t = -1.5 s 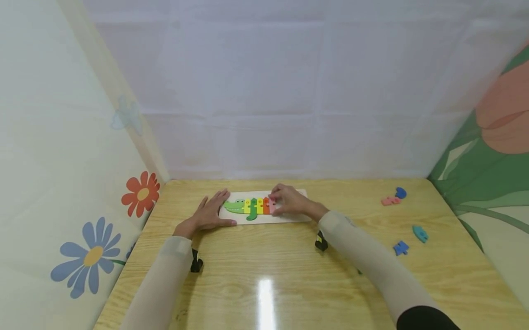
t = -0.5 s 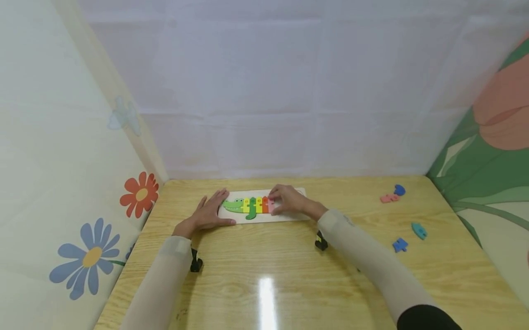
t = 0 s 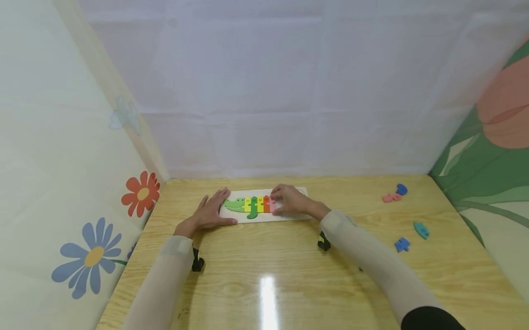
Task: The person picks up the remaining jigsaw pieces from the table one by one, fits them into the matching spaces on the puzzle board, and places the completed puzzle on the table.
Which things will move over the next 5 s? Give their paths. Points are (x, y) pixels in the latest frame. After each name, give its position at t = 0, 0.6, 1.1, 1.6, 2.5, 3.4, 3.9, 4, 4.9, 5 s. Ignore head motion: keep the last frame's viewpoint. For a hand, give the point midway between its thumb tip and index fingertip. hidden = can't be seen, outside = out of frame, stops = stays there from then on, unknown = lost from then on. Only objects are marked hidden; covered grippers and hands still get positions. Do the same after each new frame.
right hand: (262, 206) (266, 202) (272, 198) (279, 197) (294, 195) (310, 195) (320, 194) (322, 193) (339, 193) (341, 193)

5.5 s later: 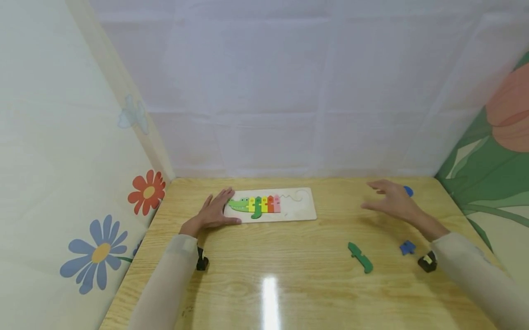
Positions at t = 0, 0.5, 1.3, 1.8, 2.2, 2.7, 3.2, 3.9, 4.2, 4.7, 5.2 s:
right hand: (357, 194) (367, 195) (378, 197) (383, 199) (385, 199) (387, 199) (385, 200) (380, 202) stops

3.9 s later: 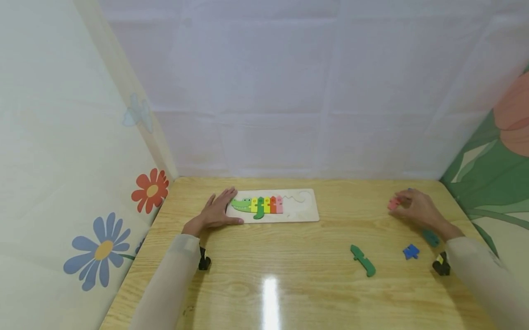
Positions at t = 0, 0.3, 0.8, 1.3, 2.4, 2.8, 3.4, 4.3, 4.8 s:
pink jigsaw piece: (394, 204) (394, 204) (393, 204) (392, 205) (390, 202) (385, 201) (379, 201) (362, 200) (351, 201)
right hand: (383, 204) (383, 204) (382, 204) (381, 204) (380, 201) (375, 200) (369, 201) (351, 199) (341, 200)

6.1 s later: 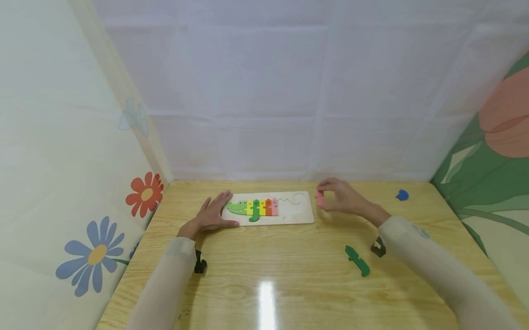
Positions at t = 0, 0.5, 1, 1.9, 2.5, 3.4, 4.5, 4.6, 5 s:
pink jigsaw piece: (320, 200) (311, 200) (302, 200) (293, 203) (289, 205) (282, 207) stops
right hand: (309, 199) (300, 199) (292, 201) (283, 204) (278, 205) (271, 208) stops

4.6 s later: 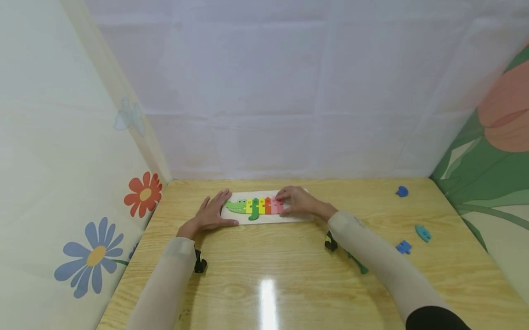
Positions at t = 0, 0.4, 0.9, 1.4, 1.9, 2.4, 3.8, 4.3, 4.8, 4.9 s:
right hand: (268, 208) (268, 208) (270, 207) (275, 208) (279, 211) (288, 215) (315, 227) (329, 231) (338, 244) (339, 245)

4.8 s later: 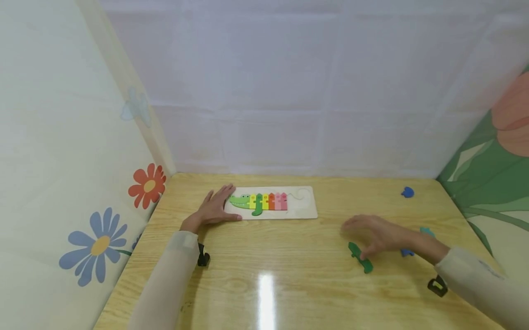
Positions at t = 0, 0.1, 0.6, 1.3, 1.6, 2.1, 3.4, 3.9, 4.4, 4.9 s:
long dark green jigsaw piece: (360, 257) (360, 257) (360, 257) (360, 257) (359, 257) (357, 256) (344, 238) (338, 231) (333, 220) (326, 214)
right hand: (341, 243) (342, 244) (347, 249) (347, 257) (346, 258) (343, 257) (332, 237) (326, 231) (321, 221) (315, 214)

